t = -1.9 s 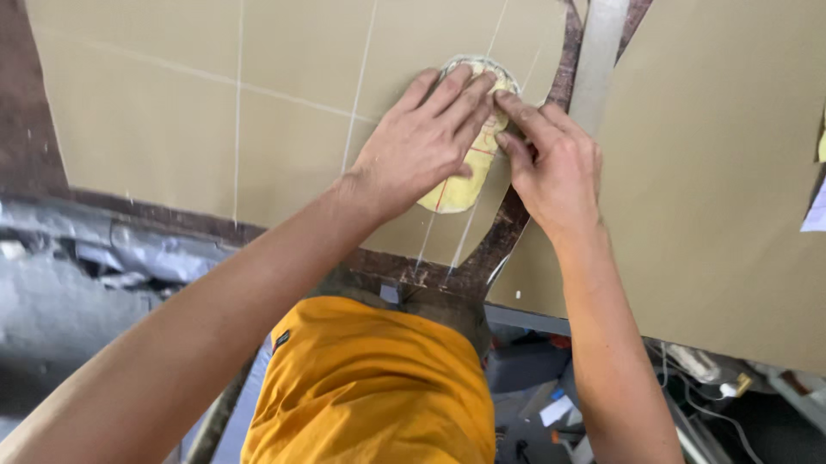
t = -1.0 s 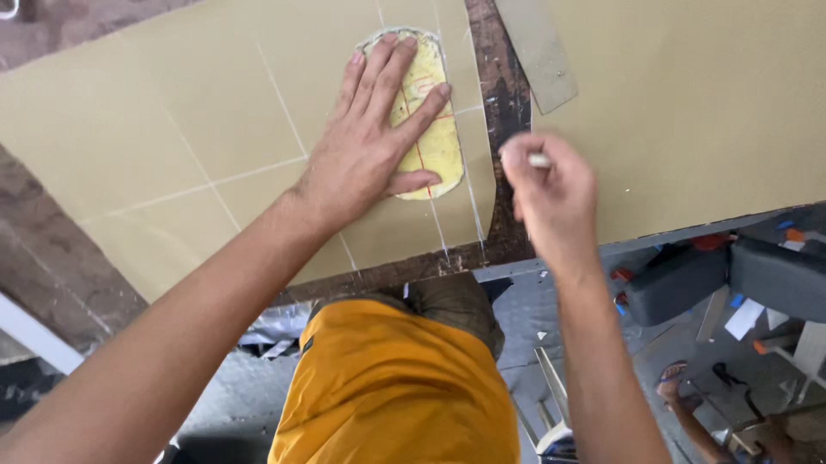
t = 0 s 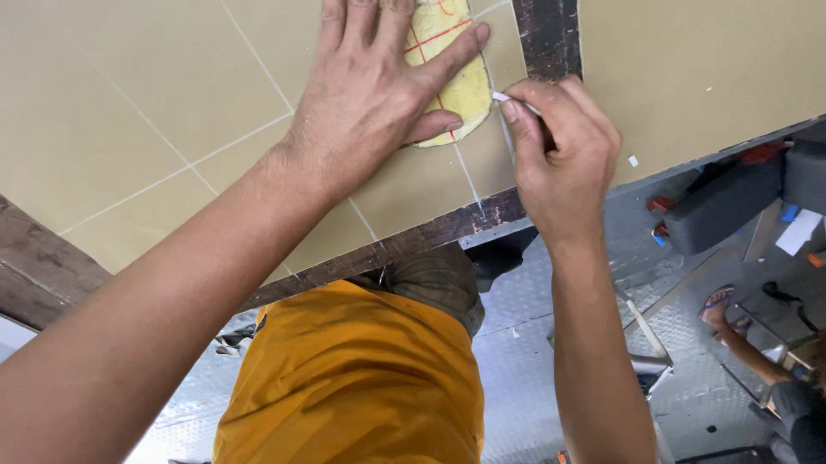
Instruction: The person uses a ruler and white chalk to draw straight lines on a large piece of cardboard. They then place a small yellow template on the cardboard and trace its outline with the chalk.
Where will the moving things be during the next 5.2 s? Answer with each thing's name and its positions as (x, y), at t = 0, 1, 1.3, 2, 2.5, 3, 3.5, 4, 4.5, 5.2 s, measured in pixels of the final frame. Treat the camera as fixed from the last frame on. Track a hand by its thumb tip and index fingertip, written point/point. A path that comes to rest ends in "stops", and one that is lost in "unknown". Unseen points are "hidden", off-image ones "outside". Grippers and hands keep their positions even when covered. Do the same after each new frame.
white chalk stick: (514, 102) (483, 98) (502, 74) (526, 50) (503, 87) (487, 92) (479, 102) (466, 114) (447, 123) (453, 128)
left hand: (446, 134)/(472, 38) (440, 76)/(453, 28) (430, 60)/(447, 18) (442, 90)/(524, 27) (416, 121)/(473, 63) (417, 113)/(480, 56) (419, 108)/(484, 59) (419, 117)/(481, 65) (421, 110)/(479, 60) (388, 59)/(477, 51)
right hand: (511, 104)/(512, 101) (489, 105)/(490, 78) (505, 85)/(507, 60) (520, 96)/(535, 47) (503, 95)/(504, 75) (494, 99)/(495, 82) (487, 107)/(490, 90) (469, 125)/(473, 108) (446, 132)/(452, 115) (447, 131)/(456, 119)

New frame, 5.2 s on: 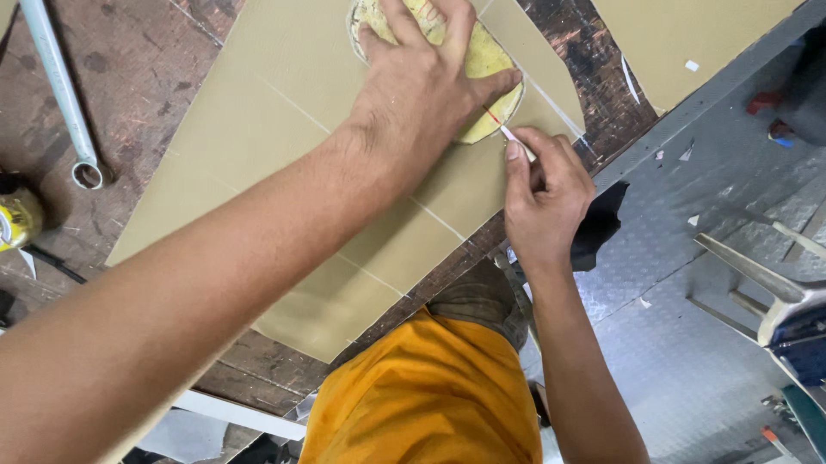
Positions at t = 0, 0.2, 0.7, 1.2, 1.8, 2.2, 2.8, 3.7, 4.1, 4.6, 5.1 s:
white chalk stick: (516, 142) (513, 145) (485, 158) (501, 144) (456, 131) (409, 104) (432, 130) (490, 128) (468, 133) (446, 144) (465, 153)
left hand: (426, 106)/(511, 57) (416, 113)/(508, 59) (422, 118)/(511, 62) (439, 114)/(512, 67) (467, 126)/(533, 80) (468, 132)/(532, 84) (469, 136)/(529, 86) (465, 137)/(521, 83) (469, 142)/(523, 85) stops
right hand: (511, 147)/(516, 131) (505, 149)/(510, 134) (484, 162)/(487, 144) (504, 148)/(502, 136) (460, 136)/(455, 127) (427, 110)/(415, 98) (448, 131)/(440, 125) (490, 133)/(488, 123) (472, 136)/(469, 128) (462, 141)/(453, 135) (474, 150)/(469, 142)

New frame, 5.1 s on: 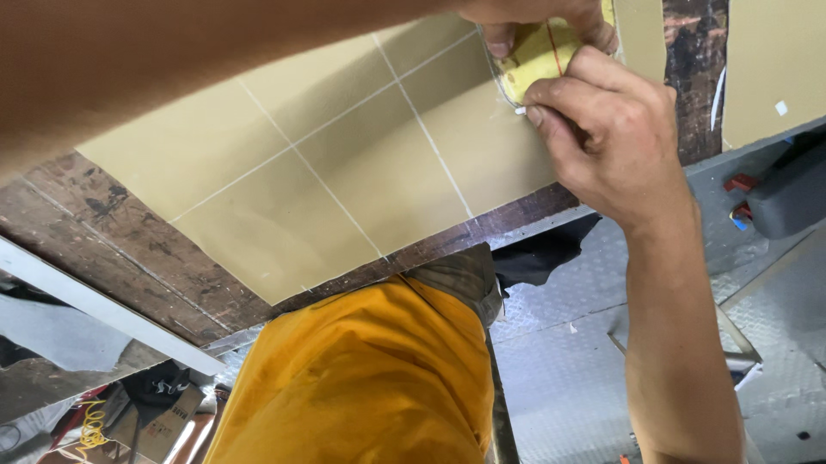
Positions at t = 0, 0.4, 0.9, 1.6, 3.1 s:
white chalk stick: (523, 111) (607, 109) (556, 121) (518, 109) hidden
left hand: (512, 111)/(596, 65) (536, 92)/(609, 37) (612, 46)/(571, 61) (618, 45)/(582, 57) (520, 52)/outside
right hand: (533, 111)/(533, 98) (595, 107)/(600, 97) (556, 124)/(560, 118) (527, 114)/(531, 107) (554, 122)/(598, 67)

